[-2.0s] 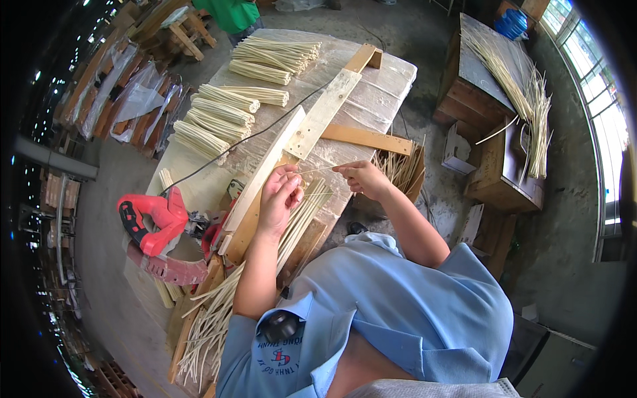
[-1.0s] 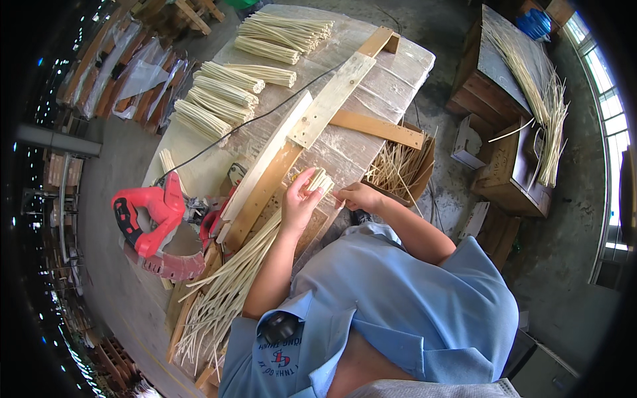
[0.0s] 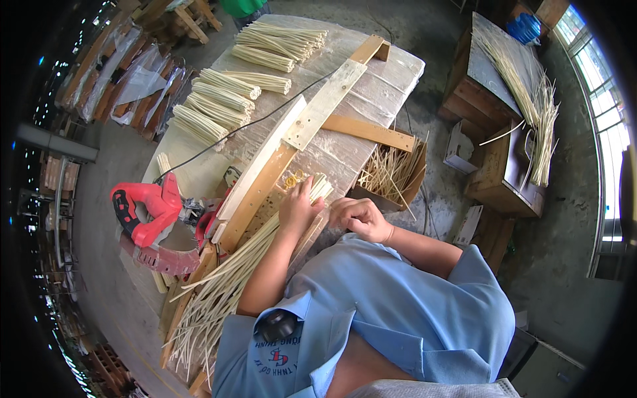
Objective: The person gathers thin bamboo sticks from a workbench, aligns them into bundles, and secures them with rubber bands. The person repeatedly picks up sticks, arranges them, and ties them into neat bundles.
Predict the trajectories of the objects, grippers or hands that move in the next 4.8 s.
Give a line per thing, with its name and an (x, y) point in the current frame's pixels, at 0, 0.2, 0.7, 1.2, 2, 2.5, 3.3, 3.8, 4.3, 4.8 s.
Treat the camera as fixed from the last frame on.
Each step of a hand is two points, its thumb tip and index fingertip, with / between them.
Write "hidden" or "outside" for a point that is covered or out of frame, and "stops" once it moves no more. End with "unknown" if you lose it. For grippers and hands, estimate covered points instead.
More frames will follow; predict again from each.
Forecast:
left hand: (321, 199)/(311, 175) (320, 197)/(311, 174) (318, 190)/(308, 171) (325, 195)/(316, 173) (325, 197)/(308, 173) (322, 198)/(312, 174) (318, 190)/(311, 171) (317, 208)/(302, 184) (319, 206)/(302, 184) (316, 206)/(298, 192)
right hand: (343, 225)/(340, 228) (325, 213)/(313, 217) (314, 196)/(320, 172) (330, 162)/(335, 172) (310, 178)/(308, 188) (331, 165)/(314, 186) (327, 197)/(330, 193) (329, 199)/(332, 196) (329, 200)/(331, 200) (306, 195)/(302, 194)

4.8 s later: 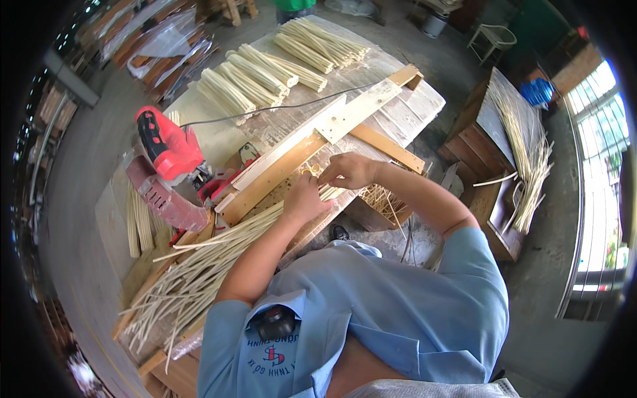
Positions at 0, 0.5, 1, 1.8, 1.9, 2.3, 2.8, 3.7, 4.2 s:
bundle of long pale bamboo sticks: (247, 235) (253, 235) (250, 235) (252, 238) (252, 233) (262, 226) (259, 218) (267, 209) (320, 187)
yellow rubber band: hidden hidden hidden (322, 184) (324, 174) (331, 169) (344, 160) (351, 149) (415, 96)
left hand: (332, 200)/(316, 183) (333, 206)/(315, 190) (329, 203)/(313, 188) (312, 209)/(293, 192) (312, 202)/(294, 185) (330, 201)/(312, 187) (327, 193)/(306, 172) (339, 186)/(314, 160) (334, 217)/(306, 153)
right hand: (329, 185)/(322, 184) (316, 163)/(322, 191) (344, 208)/(334, 211) (317, 147)/(311, 182) (332, 146)/(318, 183) (339, 186)/(330, 195) (342, 142)/(319, 160) (359, 188)/(362, 192) (399, 122)/(377, 107)

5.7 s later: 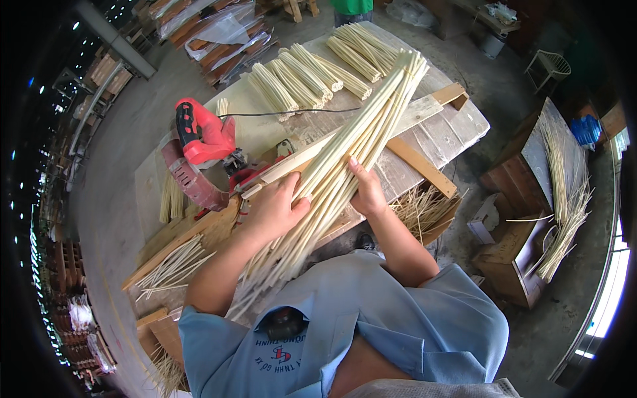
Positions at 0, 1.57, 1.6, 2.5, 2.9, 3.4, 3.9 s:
bundle of long pale bamboo sticks: (330, 181) (316, 176) (316, 177) (319, 172) (325, 166) (336, 161) (337, 162)
yellow rubber band: (409, 70) (371, 62) (371, 62) (374, 63) (357, 70) (368, 77) (364, 81)
left hand: (304, 200)/(297, 179) (294, 195)/(289, 184) (294, 195)/(289, 184) (298, 195)/(293, 178) (312, 220)/(315, 209) (319, 230)/(327, 221) (316, 237)/(327, 226)
right hand: (351, 158)/(339, 151) (330, 166)/(327, 150) (330, 166)/(327, 150) (332, 166)/(326, 150) (324, 181)/(315, 163) (348, 179)/(321, 152) (363, 164)/(315, 147)

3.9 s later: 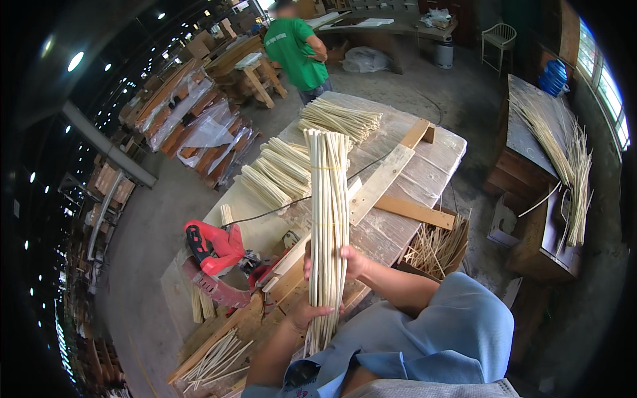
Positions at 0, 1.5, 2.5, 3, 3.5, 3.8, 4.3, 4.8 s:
bundle of long pale bamboo sticks: (328, 244) (297, 254) (297, 255) (295, 256) (299, 257) (298, 255) (302, 252) (310, 253)
yellow rubber band: (328, 167) (297, 139) (298, 151) (297, 156) (299, 153) (304, 161) (315, 152) (313, 147)
left hand: (331, 309)/(339, 297) (297, 285)/(284, 270) (301, 280)/(288, 274) (287, 275)/(281, 263) (317, 283)/(282, 262) (313, 286)/(289, 275) (318, 299)/(293, 276) (325, 298)/(316, 284)
right hand: (345, 242)/(305, 239) (299, 245)/(277, 235) (286, 253)/(289, 242) (291, 248)/(286, 241) (297, 243)/(284, 235) (301, 213)/(299, 204) (299, 214)/(301, 208) (310, 207)/(297, 205)

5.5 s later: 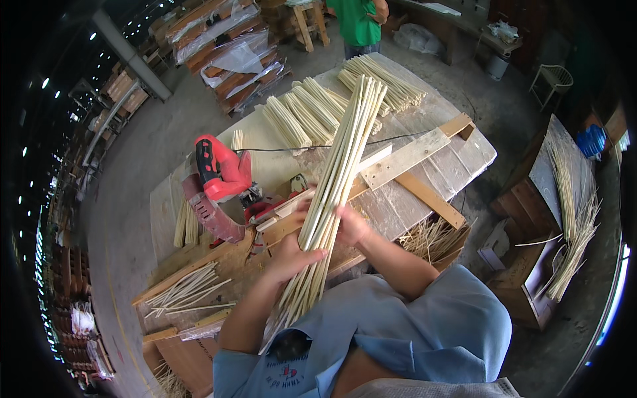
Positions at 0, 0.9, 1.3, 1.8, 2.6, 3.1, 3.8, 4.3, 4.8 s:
bundle of long pale bamboo sticks: (326, 209) (327, 207) (327, 202) (339, 212) (330, 206) (267, 224) (293, 191) (296, 117) (306, 173)
yellow rubber band: (367, 99) (367, 98) (365, 92) (389, 123) hidden hidden hidden hidden hidden
left hand: (325, 255)/(322, 237) (325, 251)/(323, 238) (323, 252)/(317, 242) (312, 279)/(305, 267) (306, 289)/(301, 265) (241, 251)/(231, 195) (314, 253)/(269, 192) (338, 225)/(245, 132) (322, 218)/(281, 168)
right hand: (343, 195)/(311, 185) (328, 227)/(299, 210) (313, 234)/(303, 218) (414, 135)/(367, 117) (398, 128)/(414, 92) (274, 255)/(255, 209) (306, 246)/(295, 198) (298, 226)/(294, 184) (308, 230)/(307, 194)

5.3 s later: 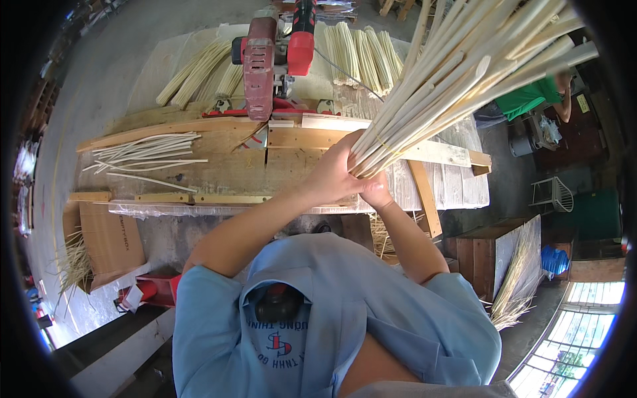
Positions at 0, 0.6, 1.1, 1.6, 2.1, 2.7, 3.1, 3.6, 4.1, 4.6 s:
bundle of long pale bamboo sticks: (403, 124) (431, 97) (468, 99) (474, 104) (468, 109) (484, 94) (496, 96) (506, 104) (511, 112) (509, 107)
yellow rubber band: hidden (376, 197) (409, 164) (437, 143) (422, 151) (403, 166) (414, 159) (415, 142) (413, 141) (405, 145)
left hand: (388, 178)/(379, 129) (465, 90)/(447, 90) (433, 126)/(423, 122) (420, 149)/(416, 142) (414, 154)/(414, 145) (435, 138)/(417, 133) (415, 154)/(404, 142) (405, 149)/(400, 136) (403, 148)/(401, 135) (398, 157)/(389, 147)
right hand: (340, 169)/(348, 143) (440, 146)/(386, 107) (468, 107)/(444, 90) (497, 110)/(463, 81) (492, 108)/(466, 90) (478, 109)/(453, 94) (483, 107)/(462, 93) (496, 118)/(482, 91) (497, 127)/(494, 93) (489, 128)/(476, 100)

